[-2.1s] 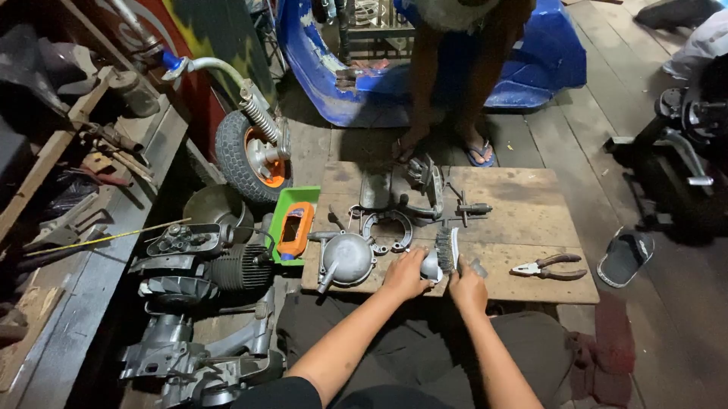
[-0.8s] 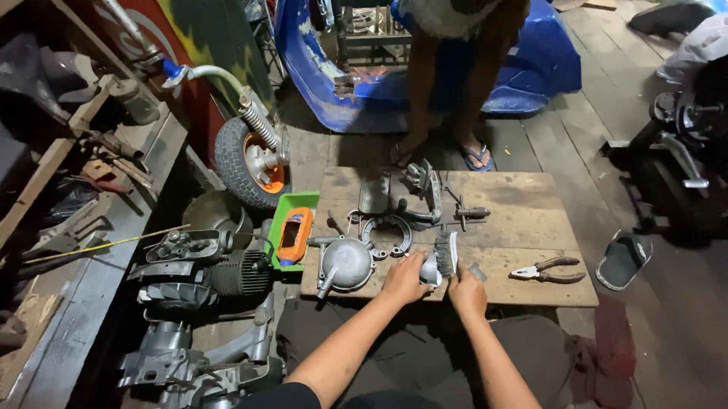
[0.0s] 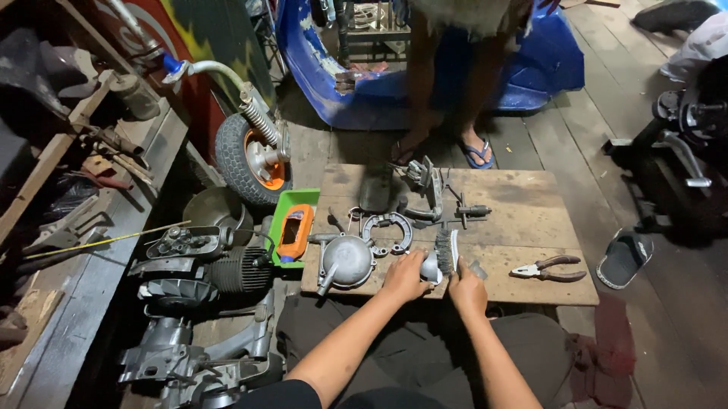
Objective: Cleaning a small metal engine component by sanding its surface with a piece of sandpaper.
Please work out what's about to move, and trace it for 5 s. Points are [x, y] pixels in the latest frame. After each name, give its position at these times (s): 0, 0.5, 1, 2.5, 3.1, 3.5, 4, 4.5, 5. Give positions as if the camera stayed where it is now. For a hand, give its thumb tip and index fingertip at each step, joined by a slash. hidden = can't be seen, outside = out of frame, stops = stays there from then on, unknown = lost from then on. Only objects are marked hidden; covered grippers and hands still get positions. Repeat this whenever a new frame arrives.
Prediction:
left hand: [428, 286]/[426, 257] [429, 285]/[426, 258] [429, 286]/[426, 260] [428, 268]/[427, 259] [427, 267]/[427, 259] [427, 274]/[427, 260] [428, 263]/[428, 259] [428, 275]/[428, 260] [430, 270]/[430, 256]
right hand: [452, 275]/[459, 260] [453, 275]/[459, 261] [447, 272]/[454, 265] [465, 256]/[462, 254] [458, 266]/[455, 257] stops

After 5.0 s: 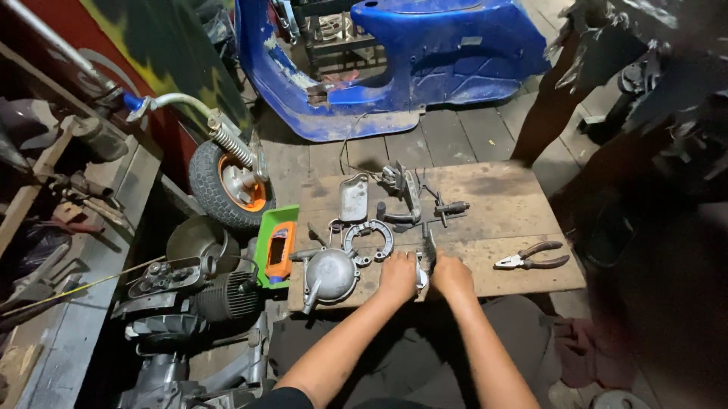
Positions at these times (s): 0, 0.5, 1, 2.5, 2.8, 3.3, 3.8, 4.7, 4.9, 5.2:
left hand: [413, 274]/[411, 259] [413, 286]/[406, 257] [411, 291]/[404, 258] [415, 290]/[409, 253] stops
right hand: [440, 269]/[440, 260] [435, 267]/[441, 259] [425, 272]/[430, 259] [430, 267]/[435, 255] stops

